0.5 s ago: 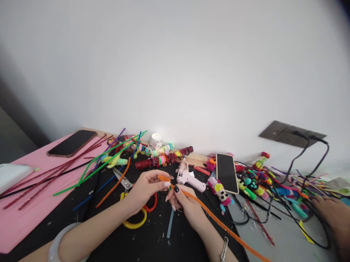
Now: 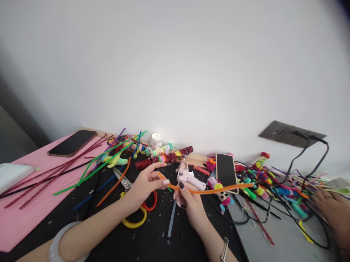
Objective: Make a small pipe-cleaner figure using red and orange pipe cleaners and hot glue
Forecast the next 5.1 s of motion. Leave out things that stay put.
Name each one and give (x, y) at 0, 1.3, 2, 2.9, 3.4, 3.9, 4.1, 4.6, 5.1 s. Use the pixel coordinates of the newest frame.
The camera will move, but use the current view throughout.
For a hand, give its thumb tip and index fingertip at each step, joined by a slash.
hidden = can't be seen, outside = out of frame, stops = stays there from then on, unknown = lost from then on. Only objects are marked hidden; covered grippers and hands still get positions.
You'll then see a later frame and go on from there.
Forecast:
long orange pipe cleaner: (201, 192) (193, 180) (185, 181) (172, 185) (193, 179) (189, 175) (189, 175) (190, 174) (187, 175)
left hand: (170, 181)/(167, 165) (172, 200)/(174, 172) (168, 222)/(176, 174) (162, 236)/(174, 180) (173, 195)/(175, 184) (175, 193)/(167, 205) (174, 193)/(167, 204) (174, 192)/(169, 202) (173, 193)/(168, 201)
right hand: (179, 184)/(174, 199) (179, 185)/(180, 203) (171, 193)/(175, 211) (161, 207)/(163, 221) (178, 185)/(179, 196) (175, 187)/(177, 200) stops

